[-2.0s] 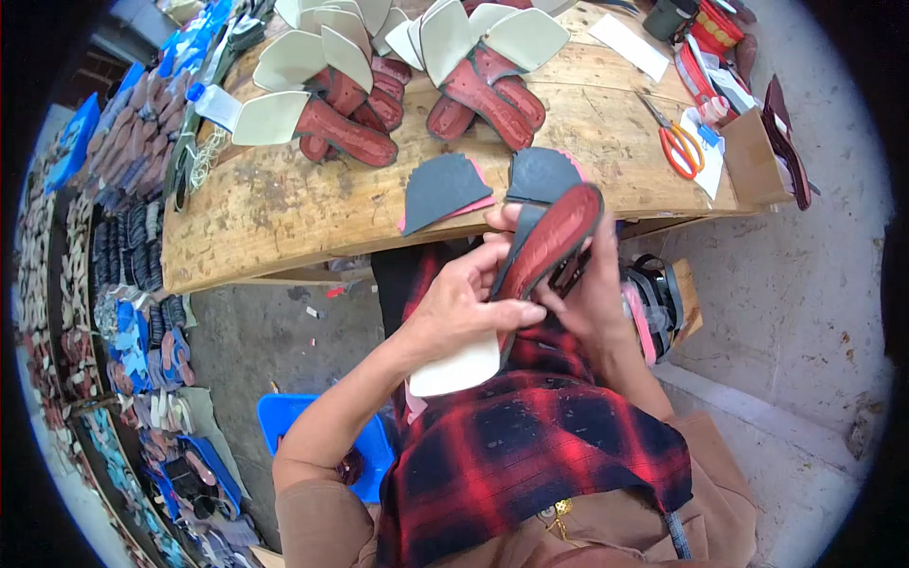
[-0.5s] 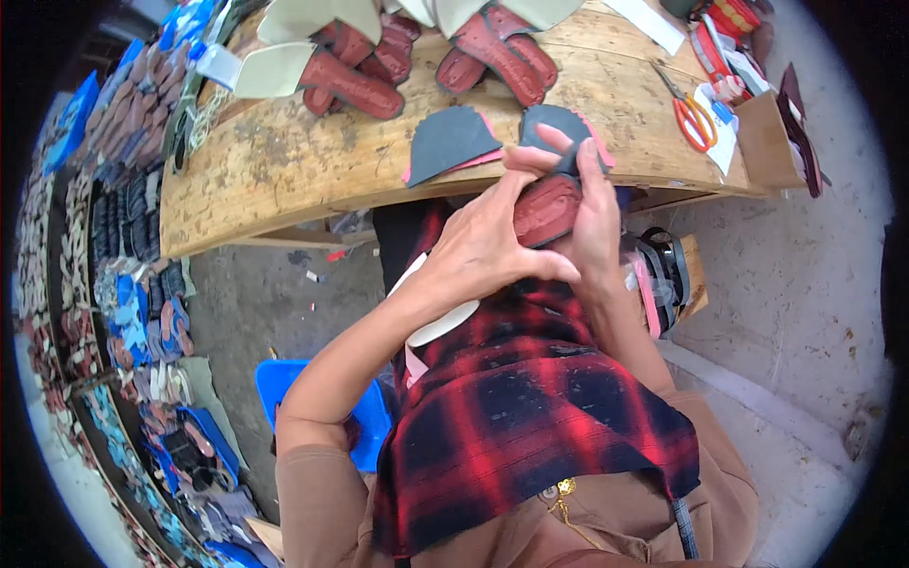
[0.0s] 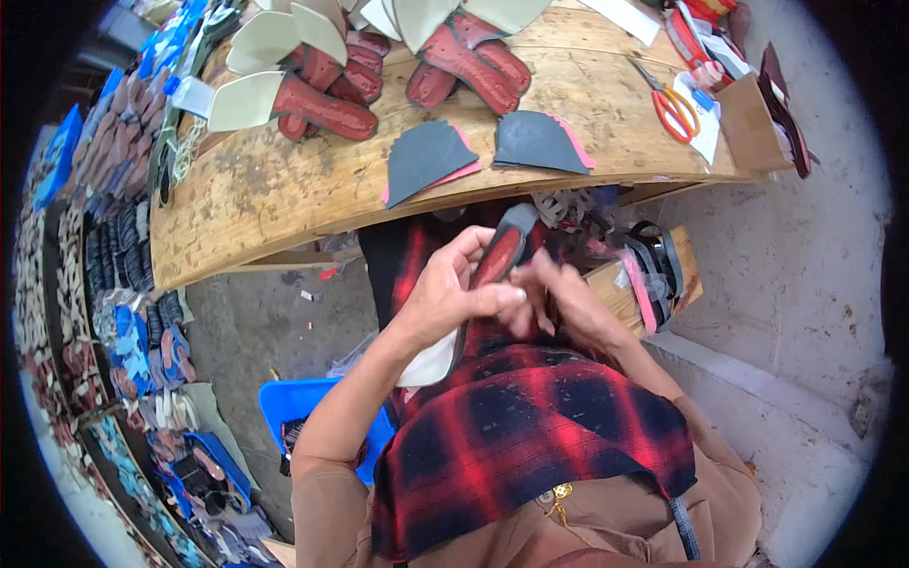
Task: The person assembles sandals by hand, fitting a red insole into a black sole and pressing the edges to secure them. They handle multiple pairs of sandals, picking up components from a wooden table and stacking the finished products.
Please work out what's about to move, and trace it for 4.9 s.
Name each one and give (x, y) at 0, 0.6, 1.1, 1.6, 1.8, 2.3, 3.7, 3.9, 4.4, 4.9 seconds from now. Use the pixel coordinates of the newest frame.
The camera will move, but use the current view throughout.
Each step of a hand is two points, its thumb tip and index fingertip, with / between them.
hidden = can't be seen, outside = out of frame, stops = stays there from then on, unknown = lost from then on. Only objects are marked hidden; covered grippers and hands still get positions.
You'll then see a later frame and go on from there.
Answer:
red insole with cream toe: (486, 277) (448, 289) (502, 216) (519, 267) (514, 254) (498, 241) (470, 305) (460, 337) (432, 343) (420, 366)
black edging strip: (520, 222) (575, 248) (573, 108) (577, 213) (542, 224) (476, 227) (475, 278) (475, 261) (442, 257) (424, 263)
small black thread snips: hidden (666, 235) hidden hidden hidden (524, 291) (525, 253) hidden hidden hidden
left hand: (515, 297)/(513, 247) (487, 310)/(480, 223) (539, 145)/(472, 75) (478, 141)/(475, 122) (466, 165)/(473, 151) (487, 324)/(453, 257) (490, 383)/(461, 289) (478, 409)/(440, 320) (455, 404)/(426, 305) (426, 427)/(417, 331)
right hand: (538, 250)/(502, 291) (640, 213)/(605, 224) (546, 93)/(532, 84) (561, 228)/(532, 220) (539, 281)/(513, 216) (524, 250)/(474, 234) (497, 242)/(489, 254) (478, 258)/(485, 262) (464, 287)/(457, 295) (445, 316)/(439, 320)

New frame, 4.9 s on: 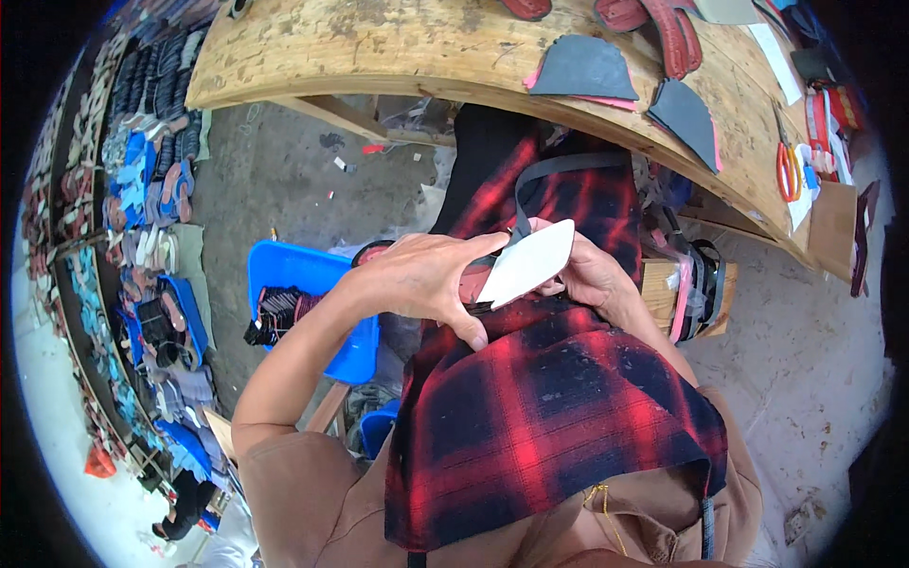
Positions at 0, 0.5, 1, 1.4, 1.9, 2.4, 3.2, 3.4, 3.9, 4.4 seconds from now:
red insole with cream toe: (490, 277) (452, 225) (587, 215) (571, 206) (562, 168) outside (463, 44) (452, 70) (525, 116) (570, 84)
black edging strip: (540, 169) (562, 150) (562, 150) (562, 150) (562, 150) (562, 150) (562, 150) (562, 150) hidden hidden
small black thread snips: hidden hidden hidden hidden hidden hidden hidden hidden (604, 84) (609, 58)
dark grey toe cover piece: (584, 68) (584, 68) (584, 68) (584, 68) (584, 68) (584, 68) (584, 68) (584, 68) (591, 57) (612, 69)
left hand: (472, 348)/(497, 236) (472, 280)/(444, 186) (580, 191)/(569, 208) (551, 175)/(545, 192) (562, 100)/(566, 102) outside (401, 19)/(501, 34) (403, 75)/(494, 91) (470, 77)/(547, 110) (595, 112)/(598, 100)
right hand: (538, 233)/(527, 234) (554, 233)/(526, 201) (620, 167)/(606, 152) (607, 151)/(583, 135) (593, 116)/(571, 95) (536, 126)/(536, 135) (556, 169)/(545, 190) (601, 105)/(600, 95) (600, 90)/(597, 72) (606, 49)/(613, 47)

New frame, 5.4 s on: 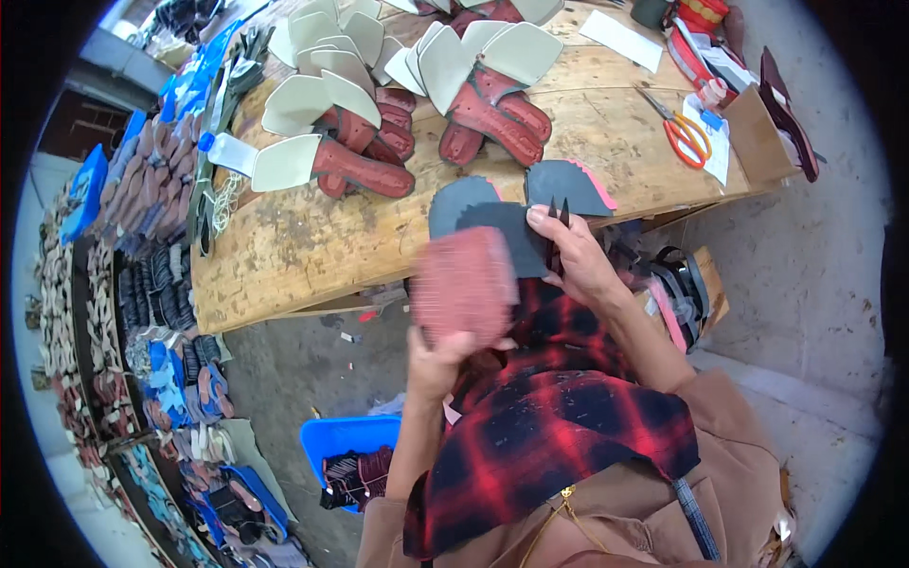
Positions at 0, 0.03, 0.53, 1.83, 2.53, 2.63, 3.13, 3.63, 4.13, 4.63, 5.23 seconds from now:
red insole with cream toe: (463, 295) (489, 296) (491, 292) (489, 310) (485, 302) (484, 301) (485, 303) (278, 270) (247, 259) stops
black edging strip: (444, 308) (444, 308) (444, 308) (444, 308) (444, 308) (444, 308) (444, 308) (444, 308) (476, 283) (489, 345) (624, 259)
small black thread snips: (558, 220) (559, 222) (552, 228) (545, 273) (545, 258) (546, 259) (543, 256) (532, 258) hidden hidden hidden
dark grey toe cover piece: (508, 231) (495, 226) (474, 241) (480, 253) (471, 255) (471, 255) (477, 255) (287, 228) (267, 210) stops
left hand: (459, 328)/(455, 290) (486, 331)/(475, 294) (494, 323)/(507, 307) (485, 345)/(496, 323) (485, 331)/(499, 312) (483, 331)/(500, 313) (490, 315)/(491, 298) (311, 283)/(274, 281) (354, 315)/(371, 316) (485, 309)/(502, 303) (394, 289)/(392, 292)
right hand: (538, 216)/(528, 227) (536, 220)/(525, 229) (529, 227)/(524, 245) (528, 245)/(508, 254) (529, 246)/(504, 253) (531, 243)/(506, 258) (520, 254)/(526, 276) (517, 244)/(496, 259) (438, 320)/(431, 308) (511, 331)/(511, 326) (617, 263)/(623, 275)

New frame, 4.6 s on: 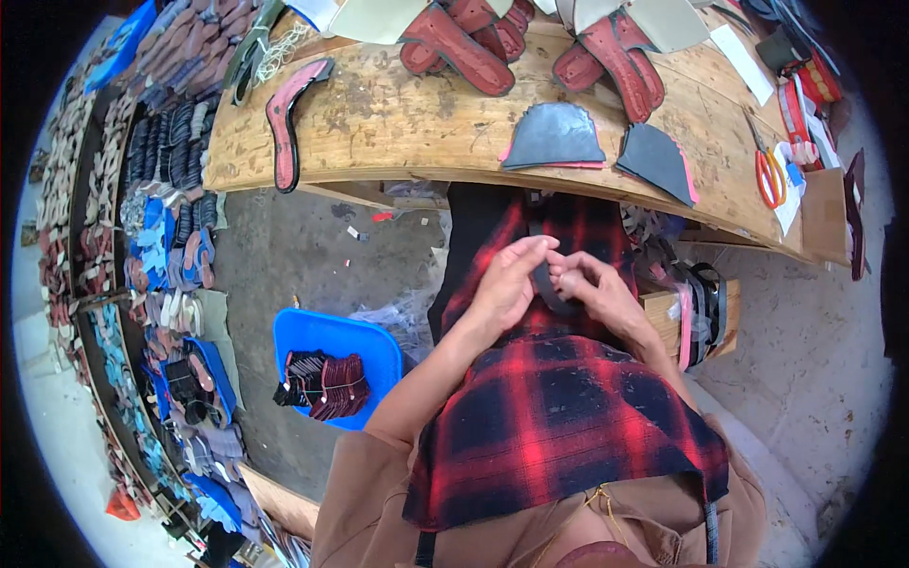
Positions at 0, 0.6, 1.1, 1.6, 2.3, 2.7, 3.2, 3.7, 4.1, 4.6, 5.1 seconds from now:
red insole with cream toe: (429, 27) (429, 27) (429, 27) (435, 43) (448, 44) (591, 206) (591, 212) (587, 216) (585, 225) (614, 193) (607, 258)
black edging strip: (545, 281) (710, 244) (708, 234) (659, 234) (654, 216) (632, 177) (622, 191) (622, 197) (613, 209) hidden hidden
small black thread snips: hidden hidden hidden (703, 223) (681, 223) (661, 186) (653, 198) (645, 204) (645, 209) hidden hidden
left hand: (538, 244)/(554, 244) (437, 191)/(434, 193) (480, 175)/(476, 191) (473, 21)/(460, 25) (485, 60)/(448, 47) (587, 203)/(602, 216) (595, 215)/(598, 217) (592, 222)/(594, 222) (591, 232)/(591, 229) (610, 202)/(594, 175) (583, 309)/(570, 254)
right hand: (560, 276)/(557, 271) (692, 252)/(693, 265) (704, 243)/(708, 256) (670, 209)/(665, 198) (654, 205)/(641, 198) (632, 175)/(625, 174) (624, 185)/(617, 187) (623, 188)/(613, 196) (612, 193)/(613, 203) (643, 160)/(645, 172) (673, 223)/(678, 222)

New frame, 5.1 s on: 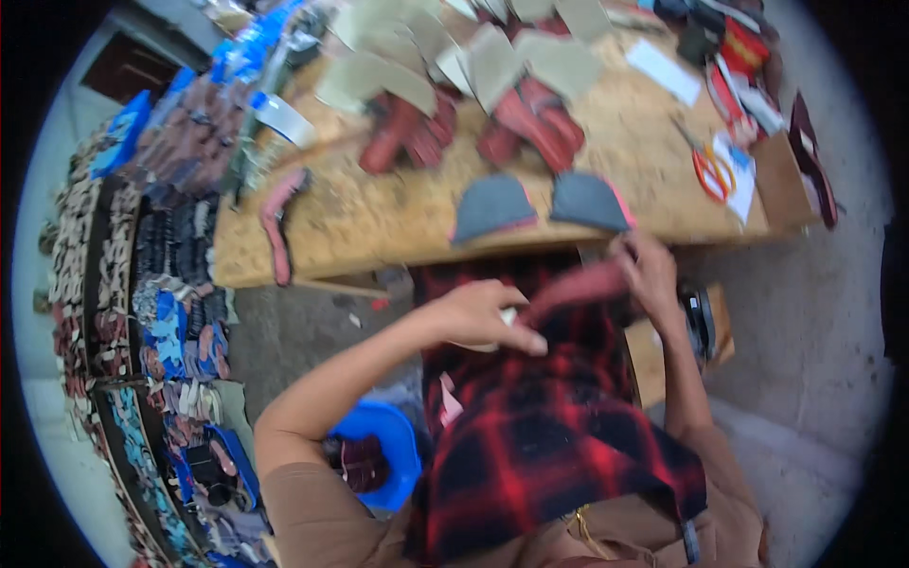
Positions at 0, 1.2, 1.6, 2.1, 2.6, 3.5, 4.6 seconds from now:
red insole with cream toe: (547, 301) (543, 316) (546, 324) (530, 324) (524, 340) (503, 321) (519, 300)
black edging strip: hidden (579, 266) (565, 269) (576, 243) (565, 234) (590, 248) (579, 190)
small black thread snips: hidden (595, 326) hidden hidden hidden (647, 227) hidden
left hand: (535, 350)/(523, 306) (551, 370)/(550, 329) (560, 351)/(567, 296) (552, 346)/(546, 295) (504, 338)/(499, 348) (537, 358)/(534, 277) (497, 176)/(498, 156)
right hand: (615, 252)/(622, 249) (605, 279)/(572, 276) (580, 242)/(553, 259) (594, 240)/(577, 256) (602, 245)/(581, 268) (624, 207)/(604, 216) (550, 208)/(533, 199)

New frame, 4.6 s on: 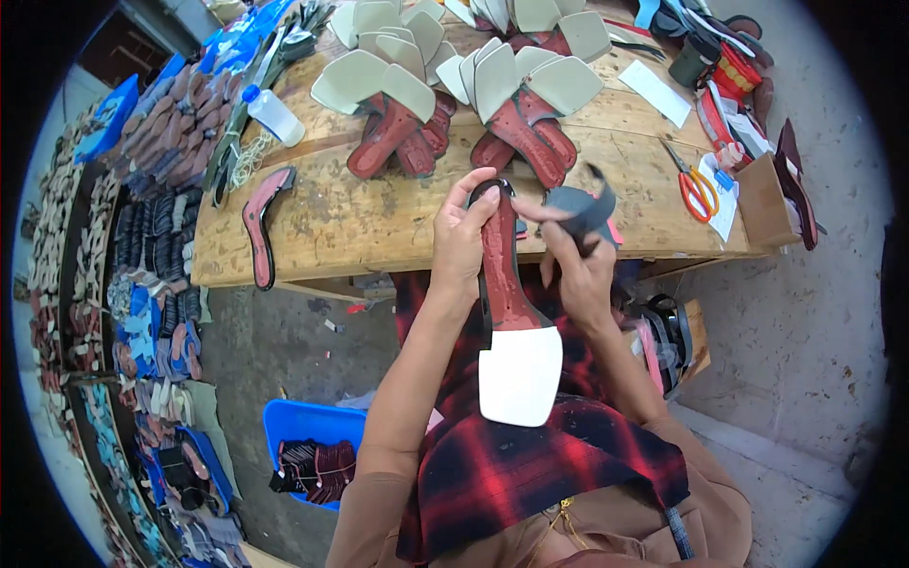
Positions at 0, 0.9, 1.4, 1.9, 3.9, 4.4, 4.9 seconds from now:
red insole with cream toe: (510, 312) (555, 266) (551, 333) (533, 307) (537, 312) (524, 334) (506, 323)
black edging strip: (575, 209) (557, 238) (552, 292) (540, 275) hidden (505, 336) (487, 331)
small black thread snips: hidden (581, 308) (577, 311) (573, 315) (608, 279) (579, 275) (559, 259)
left hand: (494, 190)/(494, 170) (504, 288)/(475, 251) (519, 382)/(540, 312) (548, 352)/(536, 274) (544, 331)/(527, 291) (501, 356)/(501, 369) (486, 297)/(496, 288)
right hand: (546, 225)/(529, 215) (587, 301)/(548, 254) (569, 275)/(543, 281) (540, 326)/(547, 265) (580, 286)/(574, 273) (558, 265)/(553, 283) (541, 250)/(530, 262)

